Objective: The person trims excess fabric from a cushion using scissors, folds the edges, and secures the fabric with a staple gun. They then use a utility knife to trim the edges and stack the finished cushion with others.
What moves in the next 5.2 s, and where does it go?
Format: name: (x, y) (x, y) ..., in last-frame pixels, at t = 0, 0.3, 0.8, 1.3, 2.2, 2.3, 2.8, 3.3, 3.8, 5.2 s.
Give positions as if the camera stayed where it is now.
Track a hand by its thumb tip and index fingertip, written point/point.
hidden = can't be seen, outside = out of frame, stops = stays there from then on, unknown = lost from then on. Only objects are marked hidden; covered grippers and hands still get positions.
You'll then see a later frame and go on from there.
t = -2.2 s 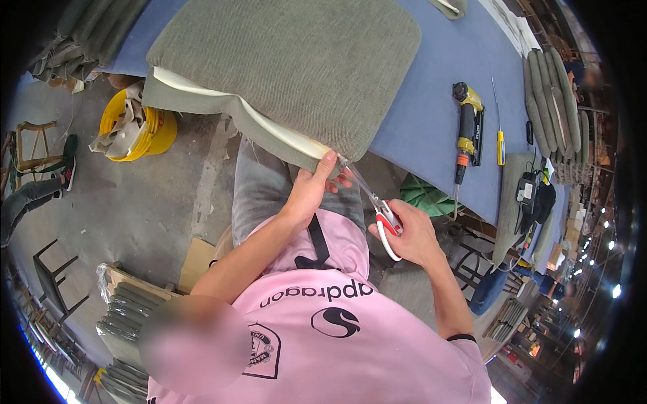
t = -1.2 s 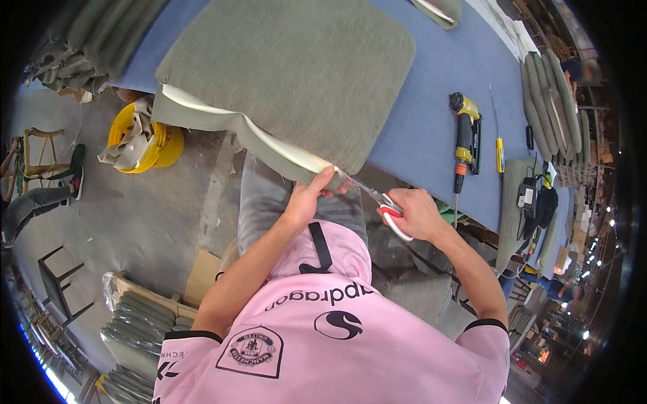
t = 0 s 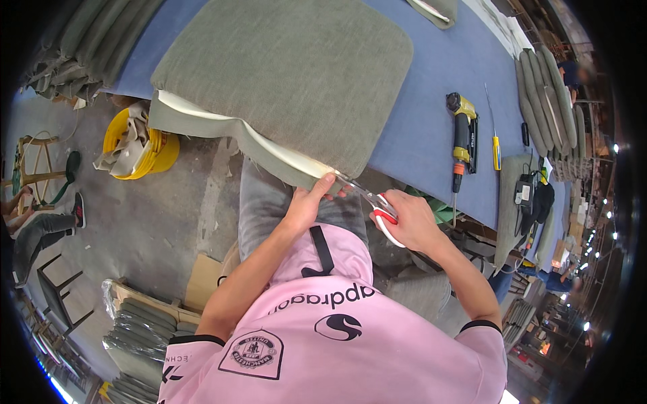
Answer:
gray-green fabric cushion: (286, 81) (288, 79) (288, 80) (278, 72) (287, 56) (295, 39) (335, 8) (302, 17) (334, 28) outside
red and white scissors: (376, 202) (377, 202) (397, 223) (454, 175) (493, 171) stops
left hand: (331, 173)/(341, 175) (331, 173)/(339, 174) (339, 180)/(343, 180) (299, 195)/(307, 193) unknown
right hand: (375, 217)/(386, 205) (375, 218)/(388, 209) (389, 239)/(404, 237) (453, 189)/(454, 176) (358, 161)/(354, 125) (374, 140)/(393, 99) (530, 90)/(524, 64) (513, 86)/(528, 58) (566, 108)/(577, 102) (577, 185)/(567, 147)

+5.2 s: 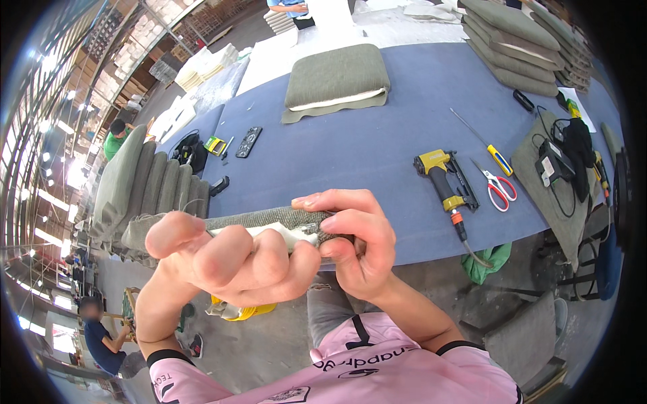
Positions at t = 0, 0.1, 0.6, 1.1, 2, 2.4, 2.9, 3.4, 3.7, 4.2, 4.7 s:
gray-green fabric cushion: (238, 224) (240, 220) (235, 228) (256, 230) (240, 240) (235, 249) (235, 254) (345, 271) (275, 267) (269, 244) (277, 216)
long screwdriver with yellow and blue handle: (496, 157) (496, 157) (496, 157) (496, 157) (496, 157) (496, 157) (496, 157) (496, 157) (496, 157) (496, 157) (475, 134)
left hand: (295, 236)/(297, 250) (294, 234)/(294, 249) (300, 260)/(280, 249) (303, 254)/(278, 248) (306, 288)/(259, 268) (299, 309)/(253, 287) (303, 315)/(257, 290) (313, 255)/(251, 265) (310, 233)/(269, 231) (314, 203)/(285, 231) (338, 166)/(293, 187)
right hand: (322, 251)/(324, 224) (323, 253)/(324, 223) (306, 252)/(313, 231) (312, 258)/(321, 241) (300, 269)/(306, 253) (295, 283)/(302, 263) (293, 293)/(302, 274) (304, 290)/(310, 262) (315, 279)/(328, 227) (393, 184)/(394, 178) (474, 131)/(476, 129)

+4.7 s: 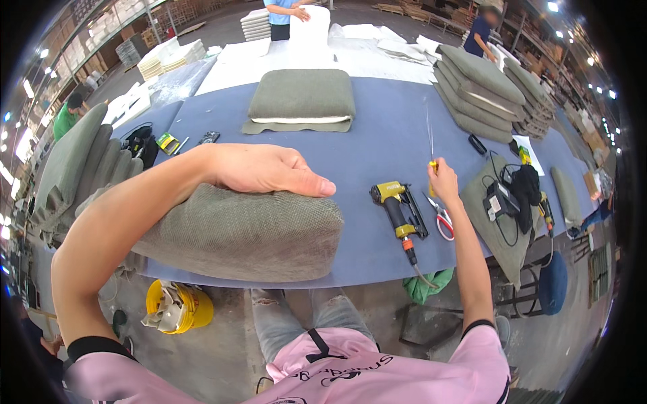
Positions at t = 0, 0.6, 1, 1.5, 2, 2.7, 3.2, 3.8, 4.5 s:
gray-green fabric cushion: (243, 230) (245, 222) (244, 226) (246, 230) (239, 240) (237, 246) (250, 240) (245, 275) (246, 277)
long screwdriver with yellow and blue handle: (433, 170) (554, 223) (472, 190) (497, 66) (335, 165) (311, 129) hidden (492, 212) (429, 212)
left hand: (333, 191)/(284, 205) (337, 174)/(297, 199) (340, 176)/(299, 204) (342, 181)/(318, 204) (344, 197)/(321, 222) (343, 208)/(323, 222) (352, 206)/(323, 228) (346, 252)/(294, 270) (319, 286)/(296, 293)
right hand: (432, 167)/(433, 165) (570, 256)/(553, 215) (547, 206)/(532, 160) (475, 39)/(445, 25) (354, 101)/(327, 98) (370, 54)/(348, 66) (579, 90)/(539, 37) (529, 222)/(510, 193) (390, 216)/(401, 199)

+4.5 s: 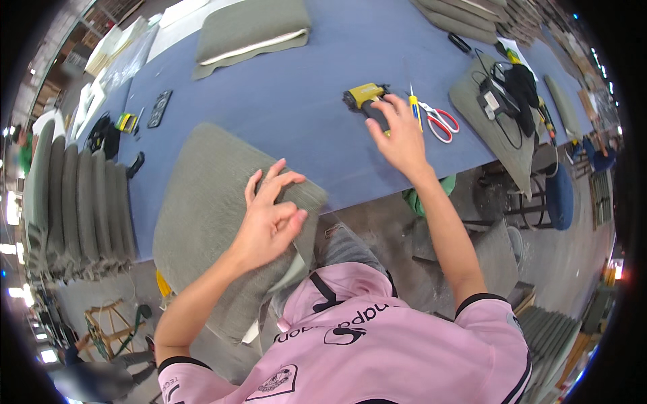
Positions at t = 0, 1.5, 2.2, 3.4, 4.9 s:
gray-green fabric cushion: (222, 227) (235, 214) (245, 217) (141, 182) (133, 183)
long screwdriver with yellow and blue handle: (414, 109) (414, 109) (414, 109) (414, 109) (536, 28)
yellow and black pneumatic staple gun: (372, 106) (349, 238) (385, 160) (382, 136) (382, 136)
left hand: (301, 218)/(277, 232) (313, 202)/(295, 211) (206, 246)/(202, 233) (189, 121)/(165, 90) (128, 80)/(135, 83)
right hand: (372, 122)/(381, 102) (348, 253)/(347, 224) (382, 174)/(393, 150) (252, 133)/(242, 112) unknown

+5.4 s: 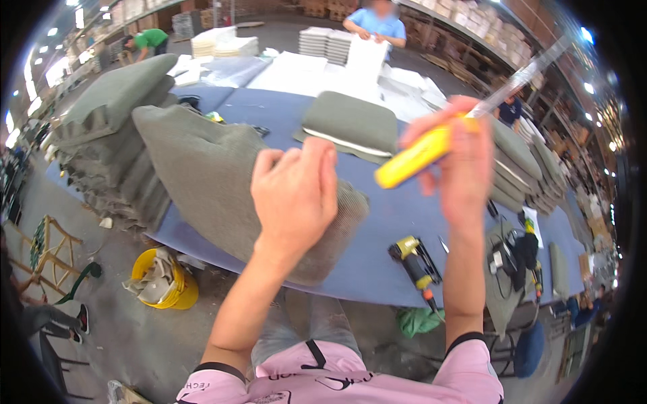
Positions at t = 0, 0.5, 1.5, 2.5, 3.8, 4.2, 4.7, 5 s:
gray-green fabric cushion: (238, 192) (201, 282) (296, 179) (267, 229) (287, 253) (281, 232) (245, 176) (250, 196)
long screwdriver with yellow and blue handle: (440, 144) (438, 219) (459, 222) stops
left hand: (325, 158)/(329, 163) (86, 245)/(83, 217) (216, 203)/(175, 169) (222, 256)/(190, 245) (198, 284)/(195, 255) (225, 288)/(210, 229) (322, 79)/(353, 58) (335, 158)/(350, 141)
right hand: (460, 120)/(442, 109) (433, 221)/(442, 214) (427, 150)/(429, 135) (196, 216)/(206, 210) (208, 248)/(219, 236) (242, 273)/(274, 276) (327, 115)/(303, 149) (333, 164)/(318, 181)

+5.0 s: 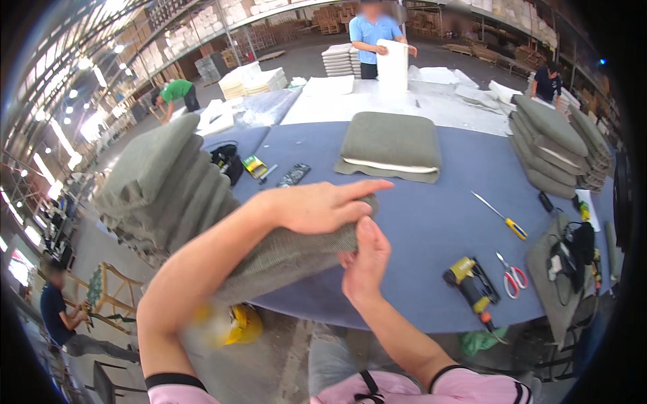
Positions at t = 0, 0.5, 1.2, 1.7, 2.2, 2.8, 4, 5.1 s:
gray-green fabric cushion: (283, 255) (283, 211) (319, 258) (290, 291) (285, 290) (286, 288) (298, 246) (291, 271)
long screwdriver with yellow and blue handle: (514, 226) (514, 226) (519, 227) (447, 150) (358, 188) (372, 188) (498, 247) (498, 247)
yellow and black pneumatic staple gun: (471, 284) (471, 284) (471, 284) (471, 284) (471, 284) (471, 284) (469, 279) (406, 265)
left hand: (358, 210)/(374, 182) (333, 187)/(342, 159) (359, 244)/(370, 219) (362, 257)/(365, 232) (366, 256)/(359, 238) (365, 258)/(360, 233) (353, 197)/(361, 178) (351, 234)/(360, 199)
right hand: (358, 215)/(345, 235) (330, 198)/(331, 227) (512, 227)/(515, 217) (472, 134)/(459, 120) (420, 174)/(405, 155) (415, 130)/(397, 129) (454, 287)/(471, 268) (375, 280)/(379, 264)

